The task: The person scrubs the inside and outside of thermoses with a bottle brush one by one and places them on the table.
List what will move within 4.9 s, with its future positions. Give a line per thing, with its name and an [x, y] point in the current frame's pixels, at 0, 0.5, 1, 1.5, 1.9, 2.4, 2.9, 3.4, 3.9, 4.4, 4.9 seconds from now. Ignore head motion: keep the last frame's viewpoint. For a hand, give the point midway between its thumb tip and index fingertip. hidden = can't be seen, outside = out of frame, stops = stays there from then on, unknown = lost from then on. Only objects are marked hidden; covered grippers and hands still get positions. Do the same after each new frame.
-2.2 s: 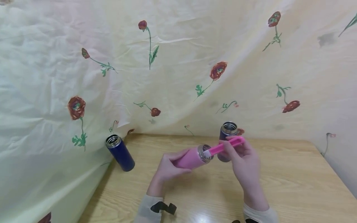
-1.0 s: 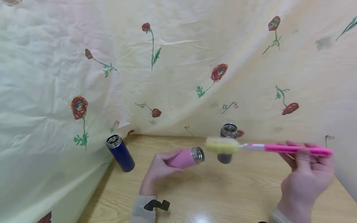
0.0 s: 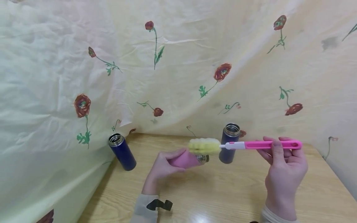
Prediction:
pink thermos: [188, 160] [190, 160] [188, 158] [186, 155] [184, 152] [184, 151] [185, 151] [185, 151] [186, 152] [185, 152] [184, 158]
pink bottle brush with yellow sponge head: [245, 146] [246, 144] [248, 143] [249, 144] [247, 146] [246, 148] [246, 151] [245, 152] [244, 154] [246, 155] [247, 149]
left hand: [191, 160] [193, 161] [191, 159] [189, 157] [187, 154] [188, 153] [188, 154] [187, 154] [188, 154] [188, 154] [190, 158]
right hand: [282, 139] [283, 139] [284, 139] [285, 139] [282, 139] [278, 141] [278, 143] [276, 145] [277, 147] [283, 148] [287, 145]

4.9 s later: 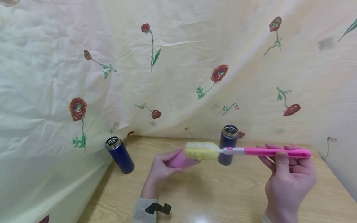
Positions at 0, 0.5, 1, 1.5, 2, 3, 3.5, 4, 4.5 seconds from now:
pink thermos: [182, 160] [190, 157] [190, 156] [198, 160] [199, 162] [195, 158] [191, 156] [189, 154] [192, 156]
pink bottle brush with yellow sponge head: [245, 151] [263, 142] [281, 146] [269, 145] [253, 142] [244, 142] [236, 149] [232, 164] [237, 155]
left hand: [188, 160] [193, 157] [192, 147] [199, 150] [201, 152] [196, 149] [191, 146] [188, 145] [192, 146]
right hand: [285, 146] [308, 145] [330, 149] [316, 149] [294, 146] [278, 144] [267, 144] [255, 148] [265, 144]

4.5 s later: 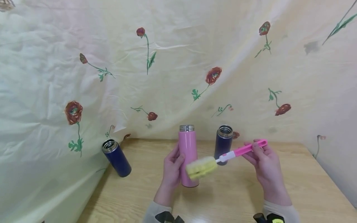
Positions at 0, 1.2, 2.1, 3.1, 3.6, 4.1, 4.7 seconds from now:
pink thermos: [189, 156] [196, 158] [192, 158] [187, 155] [193, 159] stops
pink bottle brush with yellow sponge head: [232, 154] [246, 140] [238, 145] [232, 159] [241, 145] [241, 144] [243, 142]
left hand: [189, 147] [198, 151] [193, 148] [187, 145] [195, 151] [197, 152] [198, 152]
right hand: [258, 142] [278, 140] [267, 141] [255, 145] [271, 141] stops

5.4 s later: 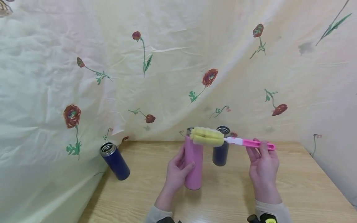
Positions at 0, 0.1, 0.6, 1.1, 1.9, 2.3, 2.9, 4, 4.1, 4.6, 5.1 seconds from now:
pink thermos: [194, 159] [193, 159] [190, 158] [186, 156] [188, 157] [192, 160] [194, 165] [197, 164] [197, 164] [196, 163] [191, 162]
pink bottle brush with yellow sponge head: [240, 142] [239, 142] [233, 149] [229, 156] [230, 166] [236, 159] [237, 152] [244, 147] [244, 147] [243, 147] [237, 152]
left hand: [195, 152] [195, 152] [190, 151] [186, 149] [188, 149] [193, 151] [195, 155] [200, 156] [200, 155] [199, 154] [194, 152]
right hand: [268, 140] [267, 140] [259, 142] [253, 145] [252, 151] [262, 148] [266, 148] [275, 146] [275, 146] [272, 147] [263, 148]

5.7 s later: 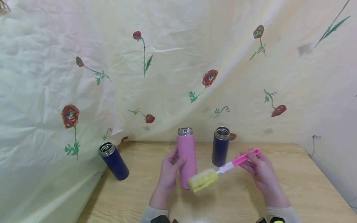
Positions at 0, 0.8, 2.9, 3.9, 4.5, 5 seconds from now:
pink thermos: [187, 159] [190, 161] [195, 165] [189, 161] stops
pink bottle brush with yellow sponge head: [230, 165] [234, 162] hidden [236, 155] [232, 163] [231, 167]
left hand: [189, 150] [192, 151] [199, 156] [190, 152] stops

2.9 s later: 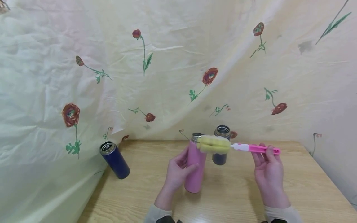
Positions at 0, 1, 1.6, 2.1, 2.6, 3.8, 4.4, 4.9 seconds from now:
pink thermos: [196, 163] [189, 159] [188, 158] [188, 158] [193, 162] [195, 165] [194, 165] [191, 163]
pink bottle brush with yellow sponge head: hidden [236, 154] [232, 161] [231, 165] [239, 155] [244, 148] [240, 149] [234, 158]
left hand: [199, 155] [191, 150] [188, 149] [189, 149] [194, 152] [198, 155] [196, 153] [191, 150]

